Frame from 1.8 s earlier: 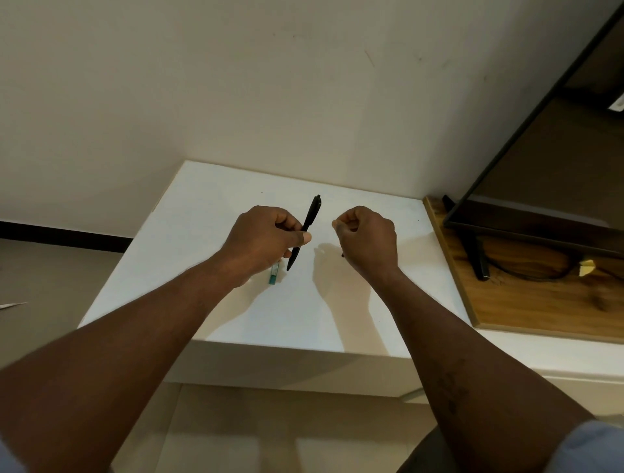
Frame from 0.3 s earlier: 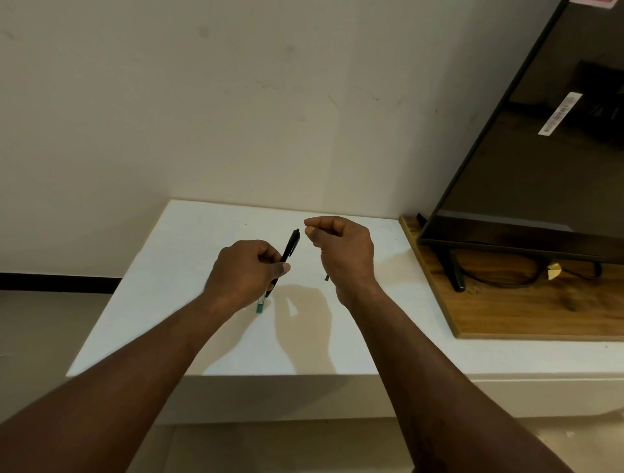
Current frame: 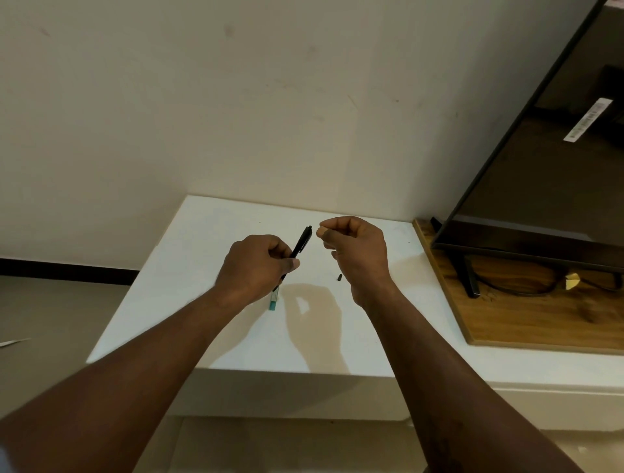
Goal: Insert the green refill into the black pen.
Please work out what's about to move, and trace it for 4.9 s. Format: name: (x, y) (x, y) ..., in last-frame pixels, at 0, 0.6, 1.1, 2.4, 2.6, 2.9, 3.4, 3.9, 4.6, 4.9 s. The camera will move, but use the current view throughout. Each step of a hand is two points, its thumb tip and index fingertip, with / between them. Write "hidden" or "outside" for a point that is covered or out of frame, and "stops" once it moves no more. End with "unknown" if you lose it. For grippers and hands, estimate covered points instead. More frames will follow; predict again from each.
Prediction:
left hand: (296, 260)/(289, 263) (298, 263)/(292, 265) (298, 263)/(291, 265) (302, 261)/(297, 261) (300, 258)/(296, 256) (300, 258)/(297, 255) (300, 260)/(297, 257) (301, 256)/(298, 253) (301, 257)/(297, 255) (302, 260)/(299, 259)
right hand: (322, 231)/(322, 227) (326, 229)/(321, 223) (326, 231)/(320, 224) (323, 231)/(321, 227) (323, 228)/(322, 226) (322, 228)/(322, 228) (322, 235)/(322, 231) (335, 229)/(328, 229) (333, 236)/(331, 240) (335, 242)/(333, 247)

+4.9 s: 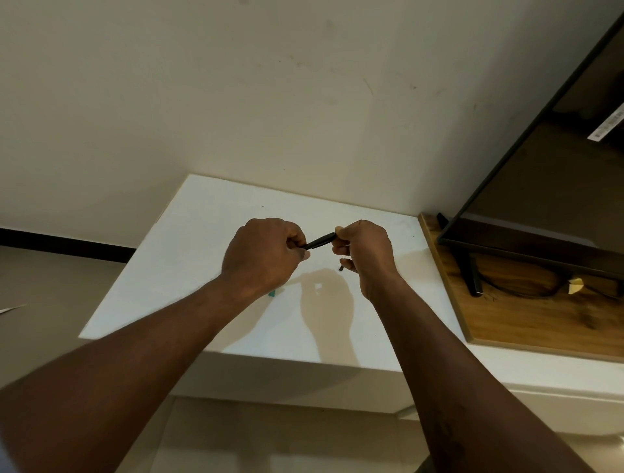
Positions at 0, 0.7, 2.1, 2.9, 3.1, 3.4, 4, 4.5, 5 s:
black pen: (309, 246) (304, 243) (291, 251) (301, 248) stops
small black pen push button: (341, 268) (341, 268) hidden (336, 232) (336, 232) (336, 234) stops
left hand: (306, 247)/(302, 246) (302, 245)/(298, 245) (288, 252)/(285, 252) (298, 249)/(296, 250) (298, 249)/(296, 248) (298, 250)/(297, 249) stops
right hand: (340, 231)/(338, 237) (353, 219)/(347, 232) (338, 259)/(339, 262) (342, 231)/(334, 236) stops

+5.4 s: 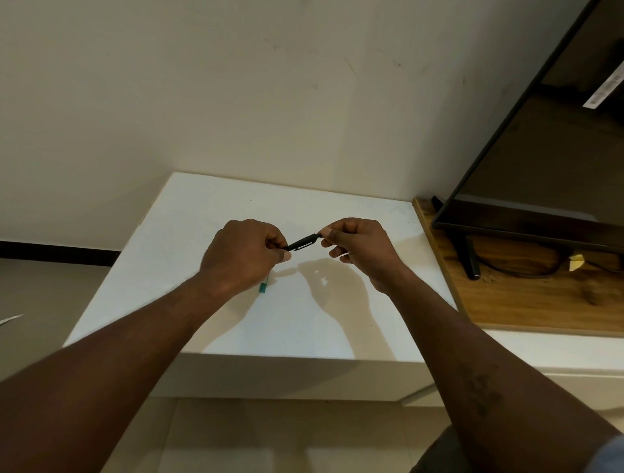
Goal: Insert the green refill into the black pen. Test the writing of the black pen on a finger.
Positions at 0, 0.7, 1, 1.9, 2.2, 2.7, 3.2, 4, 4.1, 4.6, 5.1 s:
black pen: (291, 248) (291, 248) (291, 244) (298, 252) (301, 242) (313, 225) (350, 223) (367, 217) (366, 218) (368, 216) (359, 220)
left hand: (287, 249)/(284, 246) (288, 250)/(285, 248) (288, 248)/(285, 246) (296, 254)/(289, 253) (299, 246)/(293, 247) (313, 237)/(305, 243) (348, 241)/(337, 253) (325, 259)/(328, 262) (323, 259)/(327, 262) (306, 242)/(321, 264) (299, 235)/(318, 262)
right hand: (326, 230)/(324, 236) (328, 222)/(323, 234) (334, 220)/(327, 223) (319, 225)/(332, 241) (321, 207)/(327, 231) (336, 188)/(322, 204) (388, 160)/(352, 188) (407, 163)/(379, 206) (403, 165)/(378, 208) (400, 167)/(382, 205) (388, 168)/(375, 206)

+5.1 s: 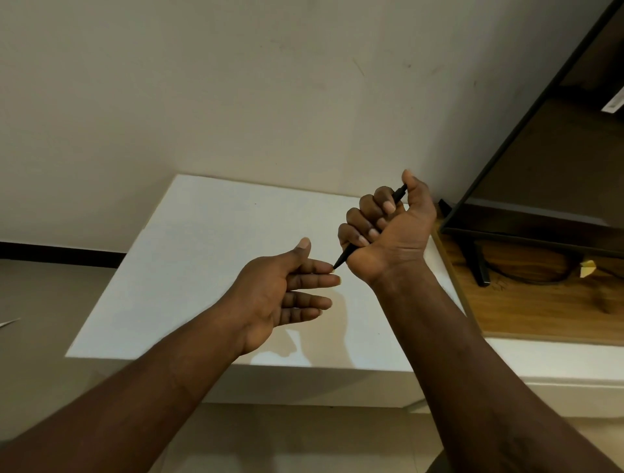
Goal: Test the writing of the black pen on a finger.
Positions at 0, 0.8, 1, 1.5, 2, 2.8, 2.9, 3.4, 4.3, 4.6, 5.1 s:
left hand: (307, 243)/(327, 270) (306, 241)/(326, 267) (306, 241)/(326, 267) (307, 242)/(327, 266) (309, 241)/(329, 266) (314, 245)/(332, 268) (316, 246)/(332, 267) (324, 262)/(329, 267) (319, 253)/(332, 267) stops
right hand: (400, 174)/(386, 214) (394, 173)/(383, 214) (399, 172)/(383, 214) (399, 172)/(383, 215) (399, 175)/(384, 215) (400, 176)/(387, 214) (401, 174)/(386, 215) (401, 174)/(386, 214) (400, 177)/(386, 212) (400, 176)/(388, 212) (418, 168)/(387, 214)

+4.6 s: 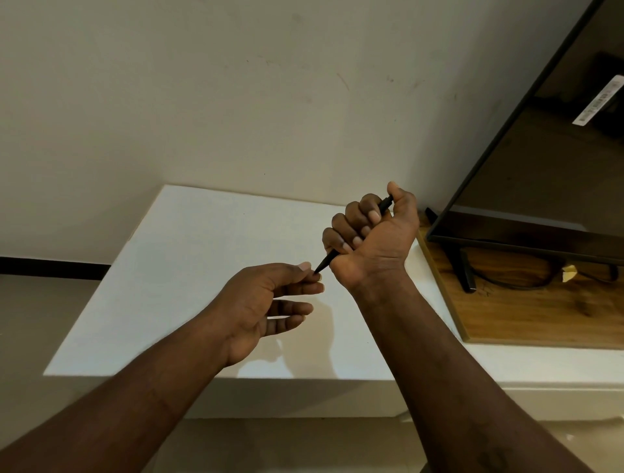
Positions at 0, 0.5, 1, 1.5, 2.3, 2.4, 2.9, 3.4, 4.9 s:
left hand: (305, 264)/(318, 278) (304, 265)/(317, 276) (301, 265)/(314, 277) (302, 265)/(314, 276) (301, 268)/(315, 279) (301, 268)/(315, 279) (296, 256)/(310, 275) (285, 246)/(307, 271) (301, 276)/(312, 282)
right hand: (383, 188)/(372, 223) (400, 179)/(371, 224) (389, 192)/(374, 224) (384, 191)/(371, 223) (385, 191)/(373, 223) (386, 191)/(372, 223) (383, 188)/(371, 222) stops

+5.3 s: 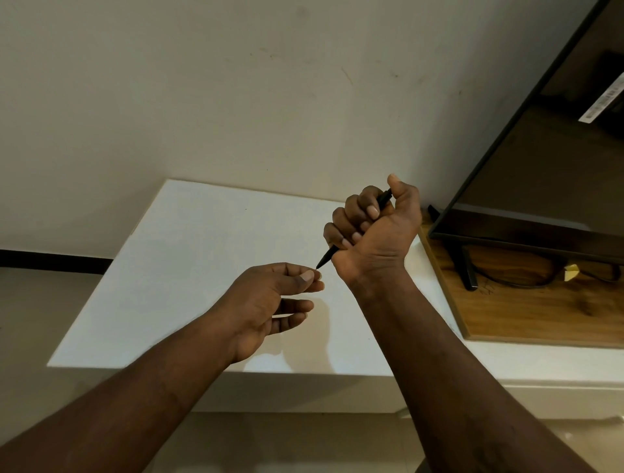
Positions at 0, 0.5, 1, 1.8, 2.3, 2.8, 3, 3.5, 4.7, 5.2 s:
black pen: (354, 229) (354, 229) (354, 230) (354, 229) (351, 231) (337, 232) (346, 231) (339, 231) stops
left hand: (307, 275)/(317, 278) (306, 277)/(317, 278) (304, 286)/(320, 278) stops
right hand: (383, 182)/(370, 219) (384, 181)/(369, 219) (382, 183)/(370, 219) (386, 176)/(367, 220) (376, 181)/(366, 221) (345, 167)/(344, 221) (356, 175)/(355, 219) (350, 173)/(350, 219) stops

